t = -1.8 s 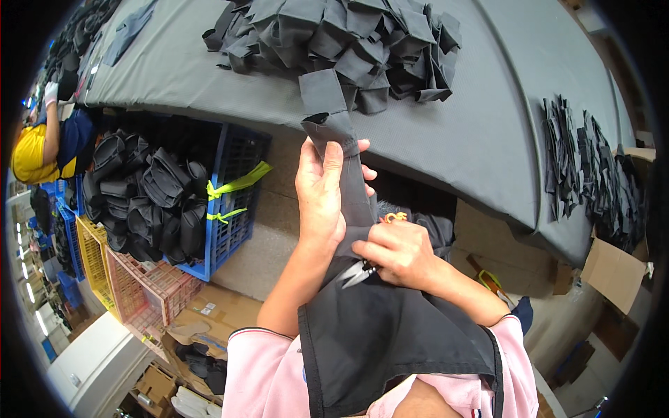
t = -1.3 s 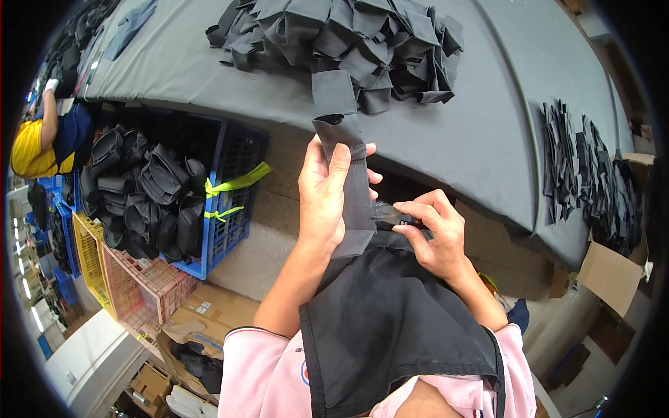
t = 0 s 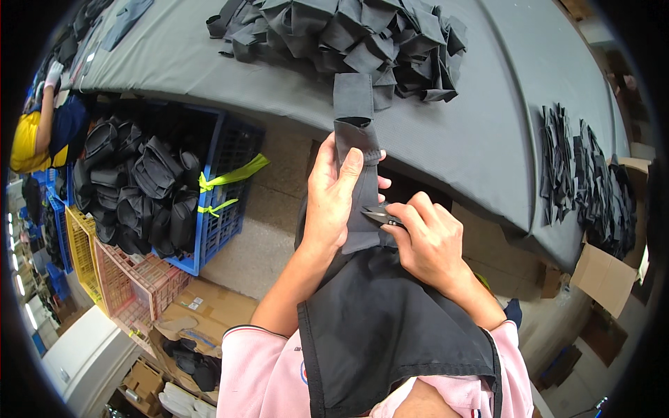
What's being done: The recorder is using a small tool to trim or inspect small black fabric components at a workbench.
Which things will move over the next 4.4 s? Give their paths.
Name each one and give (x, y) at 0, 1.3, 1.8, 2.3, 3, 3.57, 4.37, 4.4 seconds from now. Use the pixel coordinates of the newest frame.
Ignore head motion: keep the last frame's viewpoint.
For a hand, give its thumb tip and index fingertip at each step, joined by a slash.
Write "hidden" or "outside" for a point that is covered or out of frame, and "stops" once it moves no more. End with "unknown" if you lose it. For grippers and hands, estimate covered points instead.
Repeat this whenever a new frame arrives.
thread snips with orange loop: (390, 219) (405, 178) (423, 165) (444, 171) (424, 166) (439, 208) (434, 215) (435, 215)
small bunch of dark gray fabric strips: (359, 167) (367, 185) (379, 184) (403, 203) (399, 215) (386, 214) stops
left hand: (358, 148)/(356, 133) (363, 179)/(347, 157) (378, 180)/(365, 170) (405, 203)/(398, 193) (413, 220)/(396, 210) (401, 219)/(389, 177) (399, 221)/(388, 198) (398, 221)/(387, 198)
right hand: (391, 228)/(394, 210) (395, 163)/(398, 169) (400, 169)/(402, 153) (425, 161)/(435, 168) (411, 159)/(404, 168) (431, 214)/(441, 194) (427, 217)/(436, 205) (429, 217)/(438, 206)

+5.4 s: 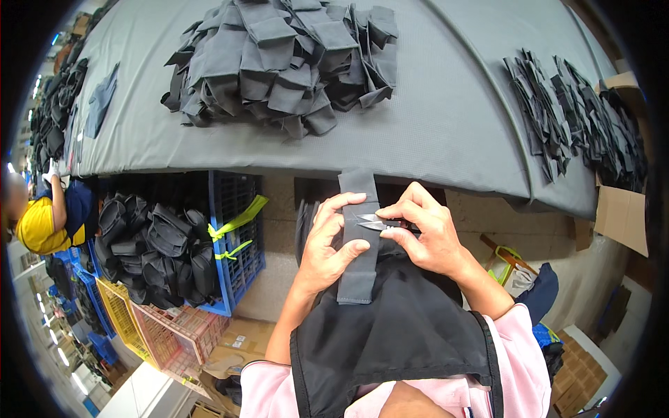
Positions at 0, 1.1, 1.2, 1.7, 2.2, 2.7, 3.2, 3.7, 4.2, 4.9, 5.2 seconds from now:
thread snips with orange loop: (386, 224) (385, 250) (387, 221) (396, 214) (380, 216) (374, 216) (377, 216) (382, 229) (386, 232) (392, 235) (390, 236)
small bunch of dark gray fabric strips: (360, 235) (338, 224) (334, 214) (334, 216) (343, 219) (350, 223) (355, 226) (361, 239) stops
left hand: (372, 246)/(363, 225) (298, 194)/(312, 180) (310, 220)/(303, 185) (341, 222)/(336, 220) (351, 223)/(347, 224) (360, 229)/(351, 231) (365, 238)/(357, 232) (365, 257)/(359, 251) (370, 261)/(363, 255) (369, 260)/(361, 254) (365, 264)/(357, 257)
right hand: (387, 232)/(384, 213) (369, 243)/(365, 239) (360, 222)/(367, 221) (386, 222)/(392, 200) (377, 225)/(382, 209) (379, 223)/(377, 205) (384, 224)/(379, 210) (403, 234)/(388, 223) (405, 238)/(392, 227) (400, 242)/(398, 227) (393, 243)/(390, 227)

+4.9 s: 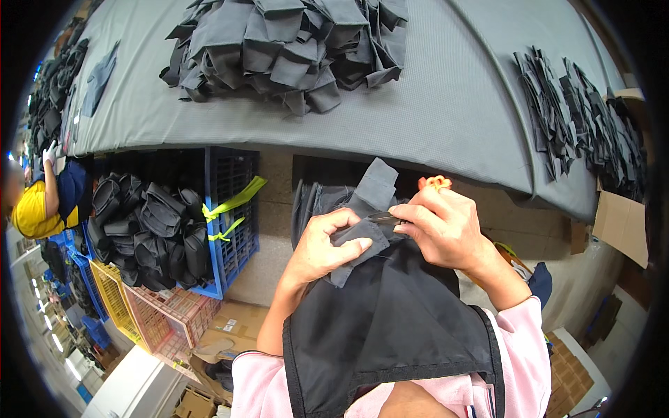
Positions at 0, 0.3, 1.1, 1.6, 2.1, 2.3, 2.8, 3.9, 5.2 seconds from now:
thread snips with orange loop: (394, 218) (392, 220) (388, 214) (389, 214) (391, 225) (392, 183) (402, 221) (393, 229) (383, 227)
small bunch of dark gray fabric strips: (365, 223) (363, 225) (360, 213) (361, 213) (365, 219) (374, 223) (356, 212) (357, 216) (358, 218)
left hand: (369, 244)/(360, 238) (364, 248)/(355, 241) (372, 227)/(366, 217) (377, 222)/(367, 221) (364, 206)/(354, 224) (372, 215)/(375, 200) (347, 186)/(337, 207) (351, 190)/(339, 213) (354, 192)/(352, 207)
right hand: (402, 227)/(401, 210) (394, 228)/(393, 210) (388, 223)/(388, 201) (391, 221)/(390, 205) (384, 221)/(377, 201) (369, 192)/(378, 197) (394, 230)/(397, 212) (387, 237)/(392, 223) (380, 235)/(387, 220)

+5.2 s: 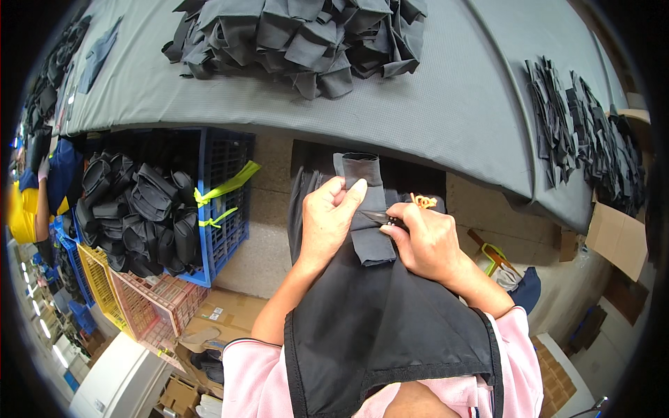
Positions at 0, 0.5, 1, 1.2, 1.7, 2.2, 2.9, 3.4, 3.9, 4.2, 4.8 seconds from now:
thread snips with orange loop: (390, 220) (416, 211) (425, 237) (441, 202) (498, 173) (575, 128) (565, 126) (458, 154) (459, 160) (461, 164) (452, 154)
small bunch of dark gray fabric strips: (367, 209) (360, 202) (368, 210) (391, 203) outside stops
bundle of dark gray and black fabric strips: hidden hidden hidden hidden hidden hidden (555, 109) (450, 119) (433, 131) (424, 133) (423, 156)
stack of long dark fabric strips: (551, 120) (551, 120) (551, 120) (551, 120) (551, 120) (545, 110) (526, 108) (529, 117) stops
left hand: (362, 182)/(358, 198) (355, 178)/(364, 176) (360, 184)/(368, 177) (383, 186)/(386, 181) outside outside (461, 130)/(464, 103) (446, 126)/(434, 102) (414, 116)/(412, 101) (452, 173)/(418, 111) (411, 157)/(412, 140)
right hand: (386, 228)/(395, 213) (404, 222)/(413, 197) (409, 256)/(417, 248) (421, 203)/(425, 217) (489, 156)/(480, 157) (569, 121)/(577, 122) (552, 116)/(560, 109) (438, 149)/(438, 136) (438, 153)/(445, 159) (445, 162)/(428, 164) (441, 162)/(442, 135)

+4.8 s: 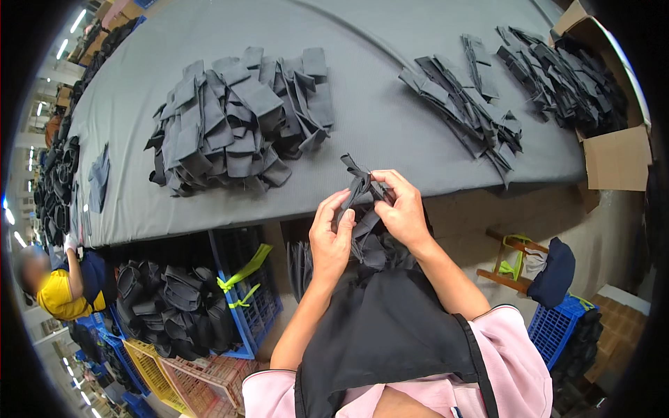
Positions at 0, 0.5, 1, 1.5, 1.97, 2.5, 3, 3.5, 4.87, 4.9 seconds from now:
thread snips with orange loop: (388, 190) (390, 221) (376, 231) (381, 236) (373, 260) (369, 263) (367, 265) (367, 261) (364, 253) (364, 253)
bundle of dark gray and black fabric strips: (362, 204) (353, 246) (353, 253) (350, 260) (346, 270) (348, 276) (349, 278) (346, 275) (335, 227) (335, 227)
left hand: (350, 210)/(347, 195) (326, 205)/(344, 227) (334, 210)/(351, 230) (333, 216)/(352, 238) (340, 225)/(353, 249) (350, 230)/(356, 258) (352, 232)/(360, 258) (346, 234)/(353, 257) (350, 253)/(321, 228) (350, 253)/(322, 228)
right hand: (381, 201)/(372, 178) (376, 231)/(384, 203) (379, 238)/(372, 222) (386, 238)/(378, 223) (384, 260)/(375, 251) (379, 263)/(370, 255) (377, 266)/(369, 260) (378, 263)/(369, 253) (374, 259)/(370, 246) (374, 259)/(370, 247)

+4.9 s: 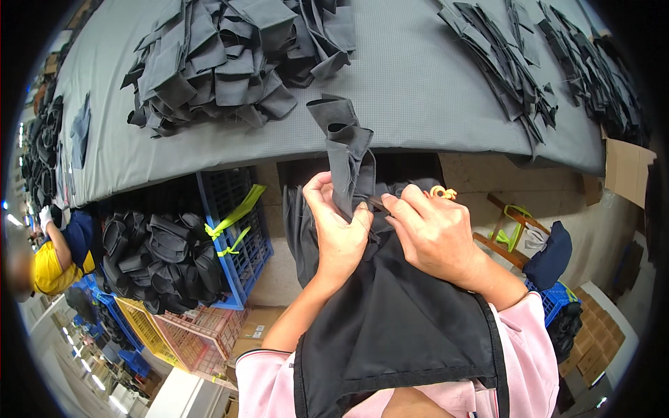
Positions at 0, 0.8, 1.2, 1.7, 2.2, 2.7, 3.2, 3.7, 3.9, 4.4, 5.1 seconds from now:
thread snips with orange loop: (385, 208) (377, 202) (380, 226) (377, 228) (383, 204) (384, 205) (378, 209) (397, 195) (400, 198) (389, 200) (365, 225)
bundle of dark gray and black fabric strips: (349, 172) (336, 167) (338, 173) (338, 174) (338, 172) (339, 174) (344, 182) (346, 180) (347, 180) (341, 178) (325, 179)
left hand: (365, 205)/(333, 172) (314, 164)/(344, 152) (313, 162)/(338, 153) (314, 163)/(337, 156) (316, 177)/(327, 161) (322, 178)/(333, 165) (327, 183)/(342, 172) (320, 174)/(343, 167) (320, 173)/(345, 167) (318, 170)/(340, 163) (331, 174)/(332, 195)
right hand: (396, 216)/(393, 201) (374, 213)/(372, 191) (383, 235)/(382, 215) (382, 234)/(378, 221) (384, 212)/(383, 193) (384, 213)/(387, 198) (387, 217)/(387, 203) (400, 202)/(400, 183) (403, 202)/(404, 186) (393, 206)/(392, 190) (363, 233)/(364, 215)

